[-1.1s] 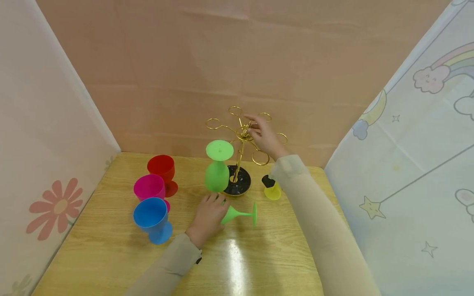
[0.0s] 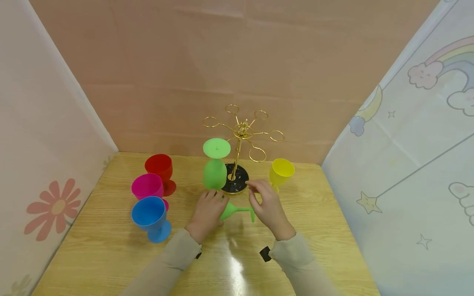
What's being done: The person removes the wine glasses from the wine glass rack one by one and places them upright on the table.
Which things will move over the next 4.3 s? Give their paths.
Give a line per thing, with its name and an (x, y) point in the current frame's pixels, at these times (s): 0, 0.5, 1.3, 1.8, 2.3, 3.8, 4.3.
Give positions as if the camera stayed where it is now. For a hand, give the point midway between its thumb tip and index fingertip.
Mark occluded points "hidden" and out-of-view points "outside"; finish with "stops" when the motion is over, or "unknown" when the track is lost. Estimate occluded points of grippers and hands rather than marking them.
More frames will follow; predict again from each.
green plastic wine glass: (231, 210) (230, 210) (227, 208) (227, 208) (228, 208) (237, 201) (259, 194)
left hand: (228, 214) (228, 214) (227, 213) (227, 212) (230, 210) (224, 177) (219, 149)
right hand: (251, 189) (236, 202) (234, 208) (235, 206) (236, 205) (249, 206) (261, 200)

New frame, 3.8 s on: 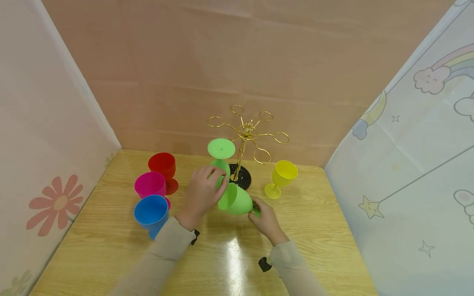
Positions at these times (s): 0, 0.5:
green plastic wine glass: (240, 202) (262, 195)
left hand: (228, 177) (224, 149)
right hand: (252, 208) (264, 202)

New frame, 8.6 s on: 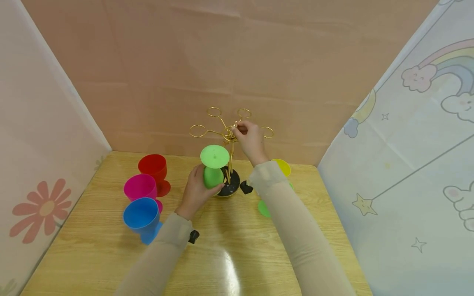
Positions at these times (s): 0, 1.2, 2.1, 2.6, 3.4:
green plastic wine glass: (214, 172) (217, 169) (207, 164) (199, 167) (194, 182)
left hand: (218, 175) (221, 175) (213, 169) (206, 172) (200, 184)

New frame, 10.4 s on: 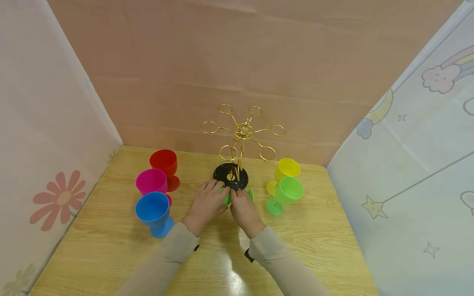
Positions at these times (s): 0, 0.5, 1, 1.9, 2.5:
green plastic wine glass: (228, 198) (234, 196) (249, 199) (277, 214) (285, 216)
left hand: (230, 200) (228, 193) (216, 197) (184, 181) (172, 156)
right hand: (236, 199) (243, 204) (257, 209) (273, 213) (280, 219)

